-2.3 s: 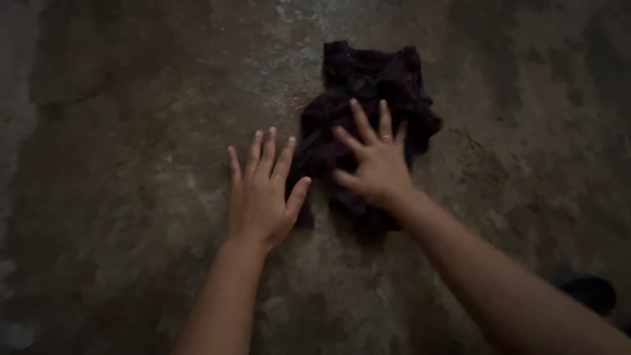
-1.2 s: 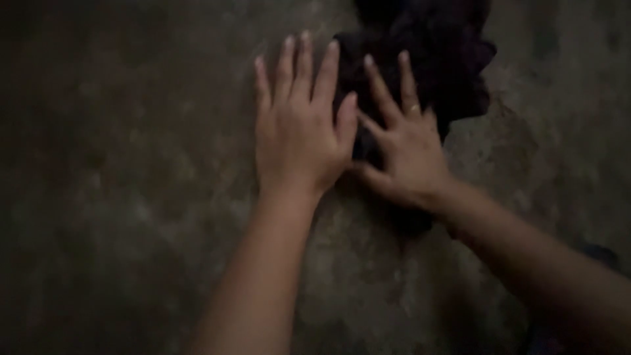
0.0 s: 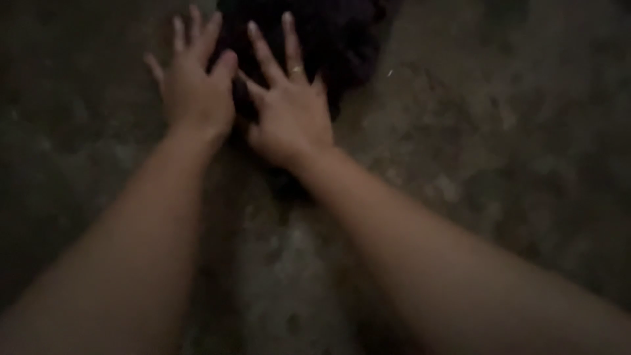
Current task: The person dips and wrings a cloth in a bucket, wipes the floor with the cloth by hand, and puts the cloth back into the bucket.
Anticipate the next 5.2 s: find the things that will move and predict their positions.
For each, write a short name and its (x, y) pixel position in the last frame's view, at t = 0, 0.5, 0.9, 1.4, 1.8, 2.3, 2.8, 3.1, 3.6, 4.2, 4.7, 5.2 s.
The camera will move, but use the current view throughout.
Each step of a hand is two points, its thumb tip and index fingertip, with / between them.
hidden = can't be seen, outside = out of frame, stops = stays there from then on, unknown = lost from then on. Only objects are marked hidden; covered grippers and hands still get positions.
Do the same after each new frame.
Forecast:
dark purple cloth: (301, 54) (330, 32) (347, 14) (342, 104) (315, 184) (313, 167) (321, 26) (332, 27) (398, 167) (254, 109) (276, 80) (472, 151)
left hand: (230, 55)/(221, 12) (259, 33)/outside (274, 23)/outside (276, 122)/(279, 81) (257, 226)/(258, 186) (252, 194)/(243, 149) (268, 34)/outside (286, 55)/(277, 5) (335, 219)/(334, 160) (177, 127)/(168, 86) (176, 130)/(154, 66) (175, 125)/(160, 69)
right hand: (250, 120)/(231, 60) (261, 80)/(258, 35) (265, 74)/(272, 30) (269, 181)/(276, 120) (257, 271)/(254, 218) (261, 240)/(251, 186) (272, 100)/(264, 40) (285, 119)/(282, 53) (343, 258)/(355, 196) (186, 201)/(195, 143) (283, 165)/(247, 109) (451, 207)/(448, 151)

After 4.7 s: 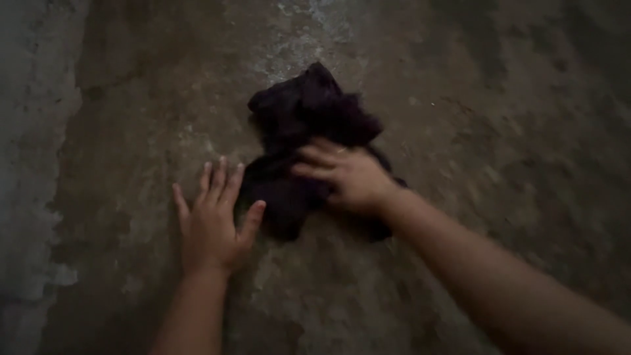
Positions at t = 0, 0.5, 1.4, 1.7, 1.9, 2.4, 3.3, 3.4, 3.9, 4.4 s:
dark purple cloth: (314, 148) (461, 159) (280, 133) (321, 122) (411, 142) (423, 225) (351, 137) (397, 146) (500, 221) (381, 236)
left hand: (263, 199)/(232, 161) (258, 197)/(234, 162) (242, 178)/(216, 154) (241, 187)/(213, 158) (238, 192)/(211, 164) (240, 191)/(215, 163) (239, 200)/(223, 165) (235, 201)/(219, 163) (235, 204)/(223, 168) (244, 205)/(228, 169)
right hand: (333, 208)/(297, 173) (463, 203)/(444, 164) (272, 211)/(250, 182) (344, 175)/(319, 141) (421, 197)/(397, 157) (407, 301)/(373, 261) (348, 190)/(318, 145) (393, 188)/(370, 140) (464, 267)/(460, 216) (341, 297)/(305, 254)

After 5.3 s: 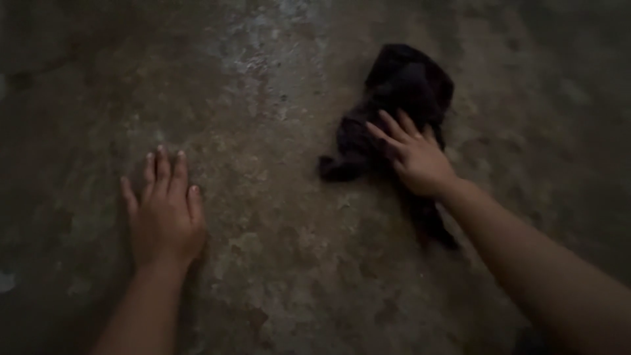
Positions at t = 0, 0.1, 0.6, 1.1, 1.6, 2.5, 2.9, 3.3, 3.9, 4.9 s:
dark purple cloth: (394, 123) (416, 129) (428, 176) (394, 276) (353, 250) (428, 294) (251, 281) (188, 277) (319, 242) (141, 130)
left hand: (193, 187)/(177, 153) (194, 187)/(177, 154) (280, 232)/(279, 192) (336, 323)/(328, 294) (293, 277)/(286, 231) (354, 300)/(369, 257) (174, 330)/(169, 279) (87, 329)/(68, 284) (265, 243)/(255, 195) (79, 218)/outside
right hand: (386, 152)/(367, 126) (419, 162)/(400, 134) (469, 182)/(455, 175) (449, 182)/(426, 188) (331, 317)/(300, 273) (382, 336)/(374, 299) outside/(184, 325) outside/(94, 334) (305, 261)/(281, 226) (79, 188)/(14, 150)

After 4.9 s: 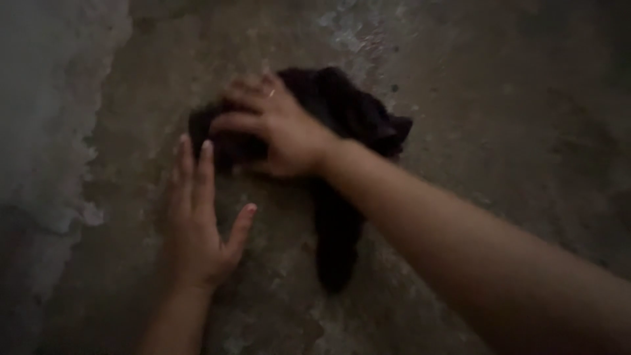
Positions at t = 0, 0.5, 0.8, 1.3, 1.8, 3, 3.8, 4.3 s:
dark purple cloth: (311, 128) (235, 126) (191, 125) (122, 122) (57, 178) outside (259, 334) (217, 303)
left hand: (253, 202)/(205, 144) (238, 205)/(198, 153) (238, 211)/(202, 162) (214, 243)/(188, 192) (202, 262)/(174, 207) outside/(106, 343) outside/(122, 328) outside

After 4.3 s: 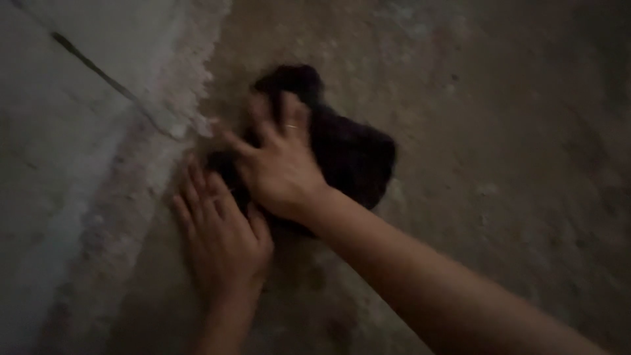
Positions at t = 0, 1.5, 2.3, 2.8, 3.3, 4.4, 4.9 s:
dark purple cloth: (315, 153) (335, 164) (234, 60) (210, 115) (242, 97) (298, 123) (267, 74)
left hand: (251, 199)/(205, 166) (259, 209)/(210, 180) (265, 215)/(218, 179) (264, 203)/(222, 178) (272, 207)/(217, 173) (192, 175)/(195, 147) (92, 199)/(119, 152)
right hand: (244, 161)/(228, 121) (313, 199)/(302, 133) (195, 92)/(181, 72) (173, 145)/(167, 128) (225, 73)/(251, 9) (297, 141)/(267, 118) (278, 40)/(278, 12)

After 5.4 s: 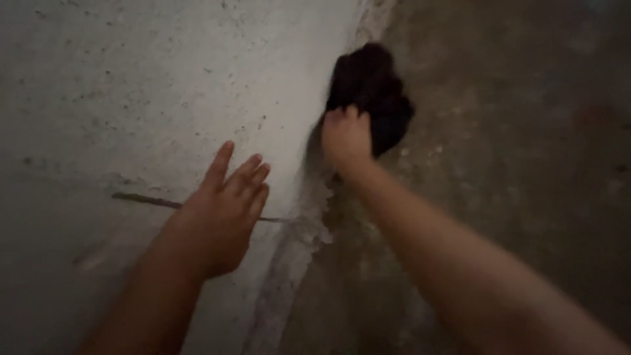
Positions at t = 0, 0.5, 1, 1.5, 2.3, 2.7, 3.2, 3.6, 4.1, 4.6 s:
dark purple cloth: (370, 99) (312, 252) (304, 289) (341, 171) (319, 210) (294, 285) (315, 267) (338, 277) (411, 274) (428, 317)
left hand: (253, 228)/(264, 185) (255, 213)/(257, 186) (257, 198)/(248, 176) (280, 179)/(270, 162) (297, 177)/(289, 175) (285, 184)/(283, 174) (252, 187)/(259, 187) (259, 217)/(257, 203) (266, 242)/(268, 227) (279, 218)/(285, 206)
right hand: (334, 140)/(337, 120) (276, 294)/(277, 280) (307, 259)/(283, 226) (316, 165)/(335, 108) (279, 281)/(285, 242) outside/(254, 321) (343, 241)/(340, 237) (314, 338)/(280, 282) (451, 323)/(420, 289) outside/(383, 322)

